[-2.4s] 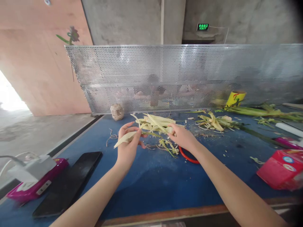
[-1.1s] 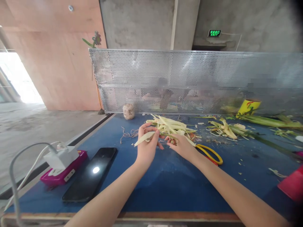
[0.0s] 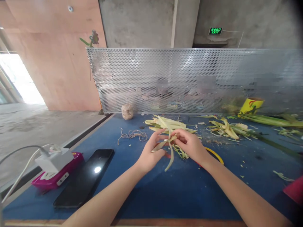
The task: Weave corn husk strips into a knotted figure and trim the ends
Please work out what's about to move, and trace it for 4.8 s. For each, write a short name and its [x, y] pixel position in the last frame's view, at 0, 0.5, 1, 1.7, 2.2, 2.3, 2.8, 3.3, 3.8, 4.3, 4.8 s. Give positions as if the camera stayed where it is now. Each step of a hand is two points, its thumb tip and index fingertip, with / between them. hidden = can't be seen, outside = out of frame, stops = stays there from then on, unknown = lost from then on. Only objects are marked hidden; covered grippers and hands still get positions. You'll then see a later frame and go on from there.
pale corn husk strips for weaving: [168, 143] [175, 145] [174, 152] [172, 149] [170, 146] [170, 146] [169, 146] [171, 148] [171, 149] [169, 146] [171, 141]
left hand: [169, 151]/[167, 131] [168, 142]/[169, 132] [179, 158]/[171, 136] [176, 150]/[165, 134] [171, 144]/[162, 131] [171, 144]/[161, 130] [173, 147]/[159, 128] [174, 152]/[156, 126] [176, 156]/[150, 128] [170, 147]/[147, 131] [167, 142]/[147, 128]
right hand: [174, 140]/[170, 137] [180, 141]/[174, 138] [177, 145]/[171, 143] [179, 140]/[174, 136] [173, 147]/[169, 138] [172, 148]/[168, 139] [172, 146]/[171, 135] [171, 149]/[169, 134] [171, 150]/[168, 133] [175, 149]/[168, 140] [176, 144]/[173, 143]

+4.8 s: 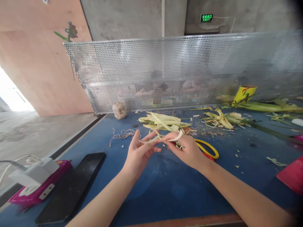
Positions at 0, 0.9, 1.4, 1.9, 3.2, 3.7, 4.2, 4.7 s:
pale corn husk strips for weaving: [162, 139] [160, 143] [158, 141] [161, 142] [163, 140] [162, 143] [161, 141] [161, 146]
left hand: [157, 142]/[137, 128] [152, 136]/[136, 129] [160, 141]/[141, 124] [162, 143]/[146, 124] [162, 143]/[148, 126] [164, 144]/[153, 126] [163, 144]/[152, 128] [163, 146]/[147, 131]
right hand: [167, 142]/[164, 142] [164, 147]/[158, 146] [164, 146]/[159, 147] [164, 139]/[164, 139] [167, 139]/[167, 142] [164, 140]/[163, 140] [163, 143]/[166, 127] [166, 151]/[161, 153]

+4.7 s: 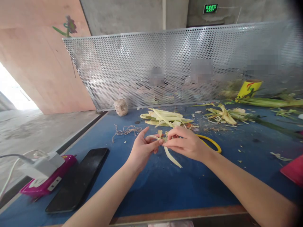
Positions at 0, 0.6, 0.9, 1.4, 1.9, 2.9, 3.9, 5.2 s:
left hand: [165, 140]/[149, 127] [169, 147]/[148, 123] [169, 147]/[149, 124] [166, 140]/[152, 125] [164, 141]/[150, 126] [166, 145]/[149, 124] [167, 142]/[146, 124] [165, 147]/[151, 120]
right hand: [169, 145]/[164, 147] [170, 141]/[170, 143] [169, 139]/[170, 140] [168, 141]/[165, 134] [171, 143]/[164, 140] [167, 144]/[160, 140] [169, 143]/[170, 143] [172, 144]/[175, 143]

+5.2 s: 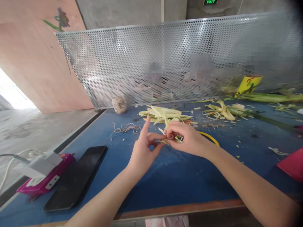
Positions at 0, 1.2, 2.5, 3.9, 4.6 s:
pale corn husk strips for weaving: [164, 139] [166, 132] [169, 131] [161, 136] [159, 140]
left hand: [163, 144]/[148, 117] [163, 140]/[134, 116] [167, 145]/[149, 120] [161, 137]/[141, 119] [168, 145]/[141, 122]
right hand: [170, 141]/[172, 140] [166, 139]/[160, 122] [171, 130]/[167, 117] [166, 142]/[155, 129] [164, 142]/[157, 128]

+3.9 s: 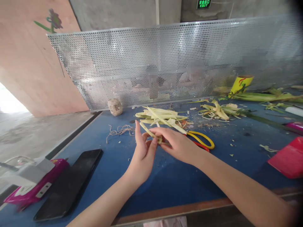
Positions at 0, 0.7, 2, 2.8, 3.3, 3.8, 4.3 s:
pale corn husk strips for weaving: [157, 138] [154, 142] [155, 136] [161, 144] [160, 143] [158, 140] [161, 137]
left hand: [156, 139]/[137, 121] [164, 147]/[137, 124] [162, 140]/[142, 124] [166, 145]/[142, 125] [162, 138]/[149, 124] [161, 142]/[149, 123] [160, 145]/[142, 120]
right hand: [162, 144]/[151, 131] [159, 144]/[152, 131] [162, 145]/[168, 145] [165, 139]/[164, 139] [165, 135]/[168, 137] [166, 126]/[164, 131] [159, 143]/[155, 138]

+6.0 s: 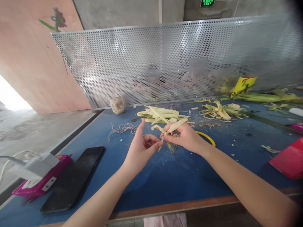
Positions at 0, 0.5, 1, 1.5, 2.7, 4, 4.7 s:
pale corn husk strips for weaving: [166, 132] [165, 131] [161, 136] [163, 137] [160, 138] [158, 135] [162, 133]
left hand: [163, 142]/[145, 120] [166, 146]/[138, 118] [164, 139]/[140, 119] [165, 143]/[142, 118] [163, 142]/[139, 120] [157, 134]/[129, 119] [160, 142]/[139, 123]
right hand: [162, 138]/[162, 138] [164, 138]/[161, 134] [162, 143]/[156, 134] [164, 133]/[162, 138] [168, 144]/[159, 125] [159, 139]/[160, 140] [163, 136]/[161, 138]

